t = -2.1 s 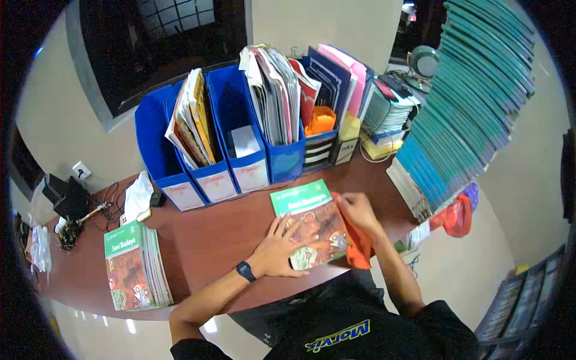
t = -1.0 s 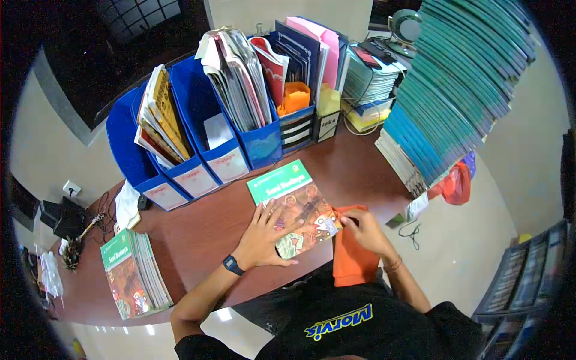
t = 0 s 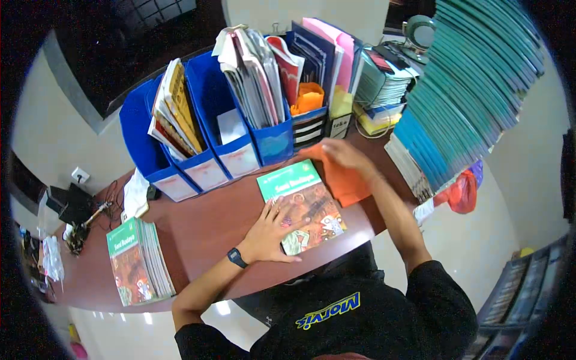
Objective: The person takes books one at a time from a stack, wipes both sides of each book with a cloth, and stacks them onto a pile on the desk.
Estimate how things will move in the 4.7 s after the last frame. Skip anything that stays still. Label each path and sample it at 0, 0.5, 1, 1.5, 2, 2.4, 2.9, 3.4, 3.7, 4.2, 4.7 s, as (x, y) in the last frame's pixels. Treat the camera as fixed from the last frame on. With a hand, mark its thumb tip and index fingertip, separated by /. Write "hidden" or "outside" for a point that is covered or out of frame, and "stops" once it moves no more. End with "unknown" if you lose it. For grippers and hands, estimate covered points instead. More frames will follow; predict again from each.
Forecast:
green Seni Budaya textbook: (301, 206) (301, 206) (301, 206) (301, 206) (301, 206) (301, 206) (301, 206) (301, 206) (301, 206) (298, 202) (281, 177)
orange cloth: (342, 176) (336, 202) (320, 189) (322, 209) (306, 216) (293, 222) (296, 232) (318, 229) (349, 210) (367, 215) (323, 198)
left hand: (301, 258)/(309, 219) (299, 255)/(300, 216) (296, 255)/(297, 220) (294, 256)/(294, 220) (279, 238)/(266, 191) (252, 199)/(251, 180) (248, 197)/(249, 179) (254, 201)/(255, 183) (273, 218)/(264, 189) (289, 251)/(292, 234) (250, 180)/(246, 178)
right hand: (325, 149)/(321, 150) (311, 210)/(301, 189) (298, 182)/(297, 161) (296, 199)/(300, 176) unknown

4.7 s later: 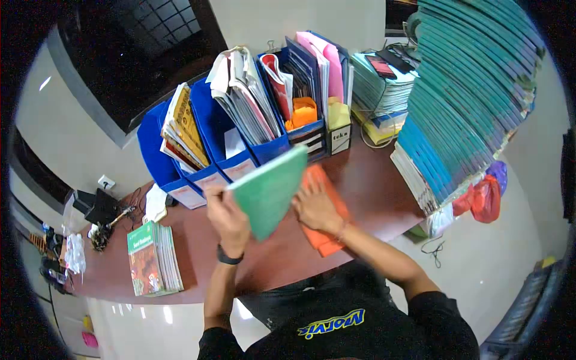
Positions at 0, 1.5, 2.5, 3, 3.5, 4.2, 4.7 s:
green Seni Budaya textbook: (268, 191) (280, 222) (277, 242) stops
orange cloth: (324, 210) (380, 210) (304, 215) (304, 198) (295, 216) (294, 202) (297, 200)
left hand: (235, 193)/(233, 191) (238, 193)/(239, 200) (247, 197)/(247, 201) stops
right hand: (297, 206)/(296, 195) (361, 195)/(369, 186) (275, 228)/(272, 202) (289, 230)/(271, 222) (283, 245)/(263, 235) (281, 240)/(259, 224) (284, 240)/(261, 224)

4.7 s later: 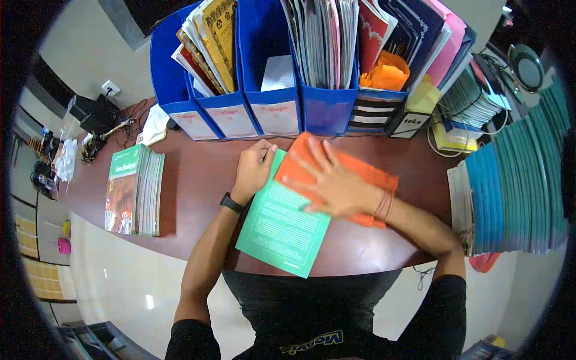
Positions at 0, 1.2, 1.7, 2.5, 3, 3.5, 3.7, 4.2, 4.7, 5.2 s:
orange cloth: (336, 180) (323, 205) (314, 182) (299, 190) (291, 207) (271, 243) (280, 212) (301, 184) (304, 186) (301, 213)
left hand: (273, 149)/(273, 155) (259, 140)/(273, 156) (248, 126)/(273, 154) (245, 124)/(275, 151) (248, 126)/(275, 148) (254, 128)/(270, 159) (251, 128)/(269, 161) stops
right hand: (301, 225)/(279, 193) (291, 247)/(269, 217) (282, 208)/(265, 178) (268, 225)/(251, 191) (261, 242)/(242, 209) (253, 281)/(226, 255) (264, 266)/(237, 241) (274, 223)/(254, 191) (277, 228)/(256, 197) (265, 236)/(255, 198)

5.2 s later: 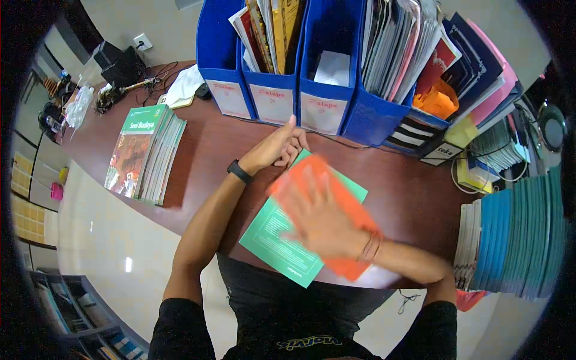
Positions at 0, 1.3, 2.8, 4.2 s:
orange cloth: (325, 216) (336, 195) (337, 192) (400, 224)
left hand: (291, 114)/(301, 150) (292, 118)/(302, 151) (289, 119)/(303, 128) (317, 167)/(309, 132)
right hand: (282, 232)/(281, 190) (290, 215)/(284, 176) (296, 228)/(278, 194) (384, 207)/(387, 181)

